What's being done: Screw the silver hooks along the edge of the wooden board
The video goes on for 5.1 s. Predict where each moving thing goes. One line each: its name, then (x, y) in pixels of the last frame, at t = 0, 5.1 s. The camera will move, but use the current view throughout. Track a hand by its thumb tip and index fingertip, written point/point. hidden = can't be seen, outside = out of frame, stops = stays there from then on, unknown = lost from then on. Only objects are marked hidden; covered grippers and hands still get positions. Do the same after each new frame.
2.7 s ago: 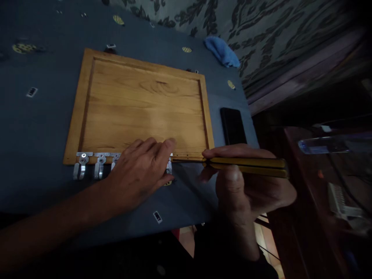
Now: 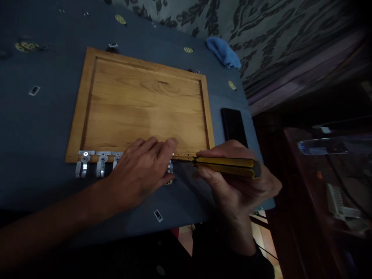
yellow and black screwdriver: (216, 164) (228, 168)
right hand: (194, 161)/(200, 156) (205, 164)/(206, 164)

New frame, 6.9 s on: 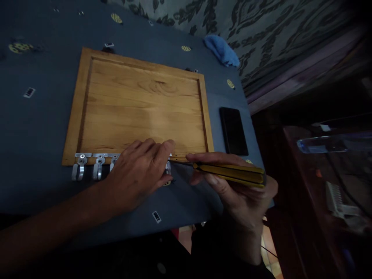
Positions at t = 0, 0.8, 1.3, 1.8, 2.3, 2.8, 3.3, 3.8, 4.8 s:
yellow and black screwdriver: (217, 170) (215, 173) (278, 168) (236, 161) (234, 151) (217, 143) (210, 134) (203, 142) (168, 119)
left hand: (166, 169)/(173, 148) (167, 170)/(173, 148) (166, 169)/(172, 148) (164, 170)/(172, 146) (165, 170)/(173, 146) (164, 172)/(170, 144) (128, 132)/(128, 97) (36, 76)/(32, 54) (17, 71)/(0, 59)
right hand: (199, 173)/(196, 165) (192, 169)/(190, 162) (246, 153)/(220, 156) (214, 155)/(207, 158) (231, 145)/(228, 135) (216, 143)/(210, 137) (244, 133)/(208, 126) (232, 140)/(196, 136) (184, 112)/(183, 114)

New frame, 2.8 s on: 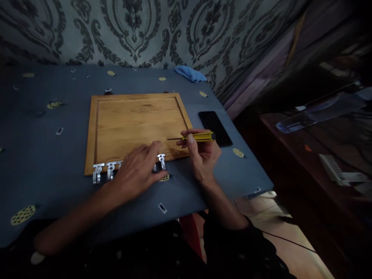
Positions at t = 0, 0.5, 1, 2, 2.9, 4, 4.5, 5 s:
yellow and black screwdriver: (192, 137) (187, 132) (183, 139) (158, 130) stops
left hand: (163, 171)/(163, 147) (129, 141)/(126, 119) (70, 119)/(67, 108) (53, 119)/(43, 114) (61, 111)/(54, 105) (33, 100)/(28, 96) (69, 114)/(66, 108) (63, 109)/(56, 102)
right hand: (188, 136)/(185, 134) (202, 125)/(185, 128) (193, 130)/(178, 136) (167, 122)/(169, 124) (180, 115)/(177, 117) unknown

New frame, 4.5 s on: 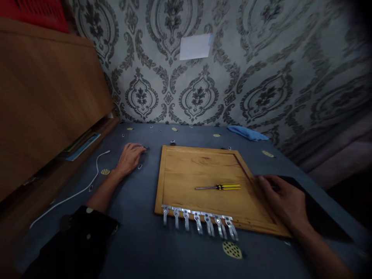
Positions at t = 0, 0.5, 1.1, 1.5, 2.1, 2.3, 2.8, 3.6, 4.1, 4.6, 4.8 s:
silver metal hook: (145, 149) (143, 147) (148, 152) (158, 157) (164, 161) (169, 163) (194, 179) (235, 205) (236, 203) (236, 207) (239, 207)
left hand: (146, 155)/(145, 150) (142, 151)/(141, 146) (146, 156)/(143, 153) (156, 161)/(151, 161) (163, 167)/(159, 170) (167, 169)/(163, 173) (190, 185)/(183, 189) (226, 214)/(221, 216) (226, 209)/(220, 214) (238, 209)/(226, 214) (241, 212)/(232, 218)
right hand: (258, 178)/(256, 180) (259, 179)/(255, 179) (260, 178)/(255, 179) (254, 180)/(249, 180) (249, 181)/(244, 182) (248, 182)/(243, 183) (245, 187)/(237, 189) (238, 207)/(230, 209) (238, 208)/(229, 208) (240, 216)/(232, 212) (243, 219)/(235, 218)

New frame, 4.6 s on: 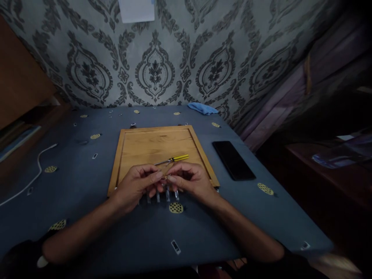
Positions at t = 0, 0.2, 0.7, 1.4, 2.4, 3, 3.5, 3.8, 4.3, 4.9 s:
silver metal hook: (166, 171) (167, 171) (192, 189) (185, 190) stops
left hand: (168, 173)/(165, 180) (170, 175)/(168, 182) (164, 180)/(163, 180) (181, 203)/(179, 187) (185, 202)/(180, 188) (184, 201)/(182, 187) (184, 199)/(182, 188) (183, 202)/(181, 188) (180, 200)/(179, 188) (180, 198)/(178, 189)
right hand: (168, 178)/(166, 176) (167, 180)/(167, 181) (190, 188)/(195, 198) (182, 188)/(189, 197) (183, 187)/(189, 197) (197, 198)/(190, 191) (192, 199)/(184, 185) (192, 198)/(183, 185) (189, 202)/(184, 185) (186, 201)/(183, 187)

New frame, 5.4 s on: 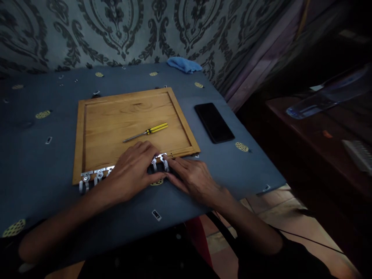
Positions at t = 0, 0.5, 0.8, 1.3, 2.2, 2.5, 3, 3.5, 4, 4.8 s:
right hand: (166, 172)/(162, 159) (167, 172)/(162, 159) (170, 172)/(163, 157) (181, 168)/(172, 162) (177, 170)/(165, 160) stops

